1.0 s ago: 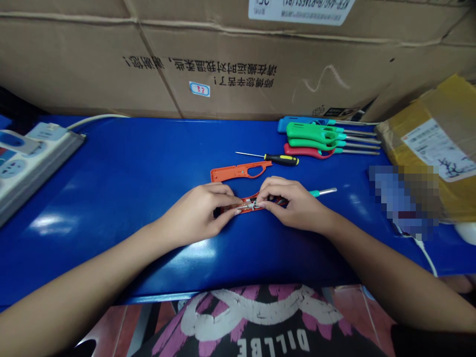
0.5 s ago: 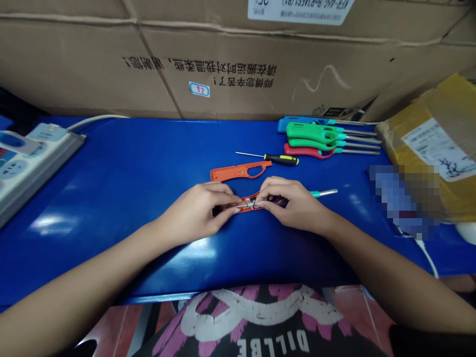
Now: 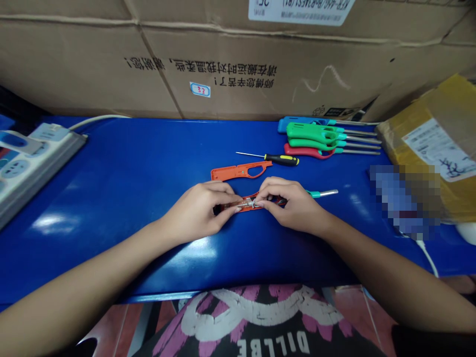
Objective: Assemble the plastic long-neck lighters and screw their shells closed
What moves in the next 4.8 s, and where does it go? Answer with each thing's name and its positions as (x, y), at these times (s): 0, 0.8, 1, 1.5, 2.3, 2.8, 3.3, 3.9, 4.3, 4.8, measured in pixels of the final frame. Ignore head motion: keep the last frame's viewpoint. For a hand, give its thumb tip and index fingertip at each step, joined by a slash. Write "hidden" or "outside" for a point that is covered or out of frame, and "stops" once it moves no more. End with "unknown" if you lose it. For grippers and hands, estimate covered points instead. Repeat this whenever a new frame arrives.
orange long-neck lighter: (254, 203) (254, 203) (254, 203) (254, 202) (253, 200) (255, 200) (254, 200) (252, 199) (241, 200) (241, 200)
orange lighter shell half: (239, 172) (239, 172) (239, 172) (239, 172) (239, 172) (239, 172) (239, 172) (239, 173) (241, 168) (242, 182)
left hand: (240, 207)/(248, 207) (239, 208)/(247, 205) (239, 207)/(247, 204) (235, 210)/(242, 204) (237, 208)/(244, 200) (239, 208)/(245, 206) (236, 201)/(239, 203) (221, 178)/(220, 170) (218, 170)/(217, 170) (229, 195)/(232, 175)
right hand: (259, 200)/(256, 206) (258, 200)/(257, 207) (259, 200)/(256, 206) (254, 204)/(248, 201) (263, 199)/(248, 191) (254, 196)/(253, 191) (253, 196)/(252, 188) (279, 201)/(282, 200) (279, 179)/(285, 181) (276, 182)/(276, 180)

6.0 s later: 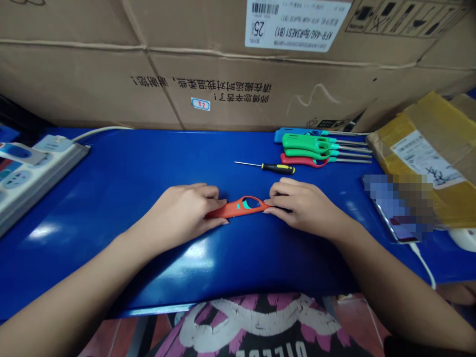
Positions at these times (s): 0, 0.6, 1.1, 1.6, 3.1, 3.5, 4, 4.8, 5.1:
orange long-neck lighter: (241, 211) (245, 209) (248, 211) (249, 204) (246, 199) (248, 198) (253, 204) (253, 214) (256, 205)
orange lighter shell half: (237, 207) (243, 205) (244, 207) (245, 201) (242, 197) (245, 199) hidden hidden hidden
left hand: (224, 220)/(224, 209) (234, 214)/(239, 208) (238, 217)/(242, 210) (231, 209)/(238, 203) (237, 205)/(239, 196) (239, 206)/(239, 192) (240, 216)/(247, 191) (249, 225)/(253, 215) (247, 209)/(245, 196)
right hand: (266, 210)/(268, 208) (266, 210)/(264, 201) (256, 213)/(256, 209) (265, 207)/(270, 205) (271, 206)/(264, 197) (275, 203)/(269, 198) (262, 219)/(256, 192) (257, 218)/(252, 213) (256, 212)/(251, 202)

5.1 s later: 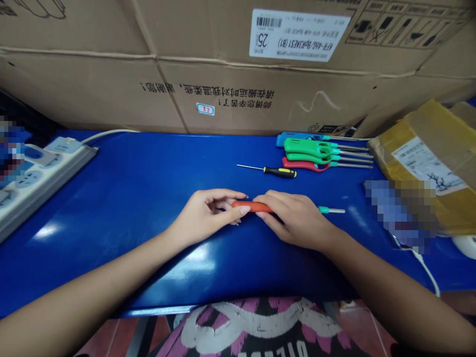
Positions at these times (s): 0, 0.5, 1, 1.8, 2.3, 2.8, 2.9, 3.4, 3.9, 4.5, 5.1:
orange long-neck lighter: (258, 207) (264, 211) (261, 208) (263, 217) (261, 217) (267, 216) (272, 214) (278, 211) stops
black and yellow screwdriver: (273, 172) (273, 172) (273, 172) (285, 167) (317, 169) (322, 169) (321, 168) (299, 179) (295, 181) (298, 185) (298, 188)
tiny metal screw: (274, 193) (274, 193) (274, 193) (274, 193) (274, 193) (275, 191) (272, 191) (249, 205) (249, 207) (252, 211) (252, 214)
left hand: (250, 211)/(248, 198) (251, 216)/(249, 198) (247, 215)/(250, 200) (247, 224)/(256, 207) (242, 223)/(250, 205) (241, 225)/(245, 211) (250, 230)/(251, 212) (254, 213)/(258, 202) (251, 211)/(254, 212) (252, 214)/(254, 215) (252, 216)/(253, 219)
right hand: (259, 214)/(253, 204) (257, 219)/(257, 210) (256, 209)/(261, 208) (287, 171)/(289, 165) (332, 145)/(332, 155) (341, 144)/(337, 154) (344, 144)/(337, 155) (320, 155)/(310, 167) (314, 158)/(307, 170) (322, 165)/(315, 170) (325, 170)/(316, 171)

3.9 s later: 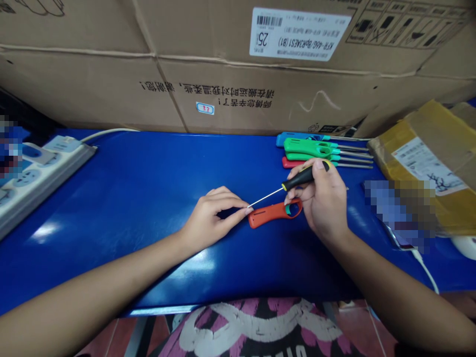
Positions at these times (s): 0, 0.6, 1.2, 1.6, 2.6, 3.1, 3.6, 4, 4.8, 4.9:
black and yellow screwdriver: (295, 181) (297, 185) (298, 187) (298, 187) (300, 197) (302, 210) (293, 217) (290, 217) (289, 207) (286, 208)
tiny metal screw: (248, 207) (251, 210) (251, 214) (251, 213) (254, 217) hidden hidden hidden hidden hidden
left hand: (251, 211)/(253, 212) (251, 214)/(253, 215) (252, 216)/(253, 219) (251, 217)/(252, 218) (253, 220)/(255, 218) (256, 228)/(260, 214) stops
right hand: (314, 158)/(306, 170) (322, 165)/(315, 170) (325, 170)/(316, 171) (322, 168)/(315, 170) (315, 188)/(315, 182) (310, 215)/(314, 202) (292, 228)/(302, 215) (294, 227)/(296, 215) (288, 206)/(296, 195) (278, 207)/(285, 197)

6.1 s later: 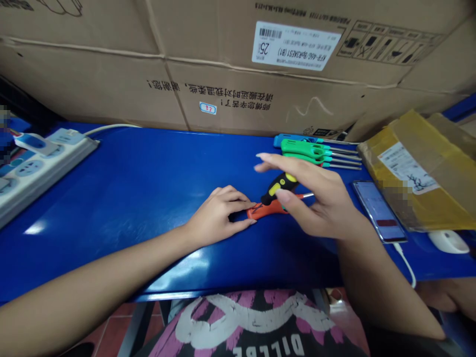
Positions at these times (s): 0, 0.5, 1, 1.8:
right hand: (272, 199)/(259, 163) (265, 199)/(255, 169) (265, 202)/(261, 174) (273, 193)/(257, 156)

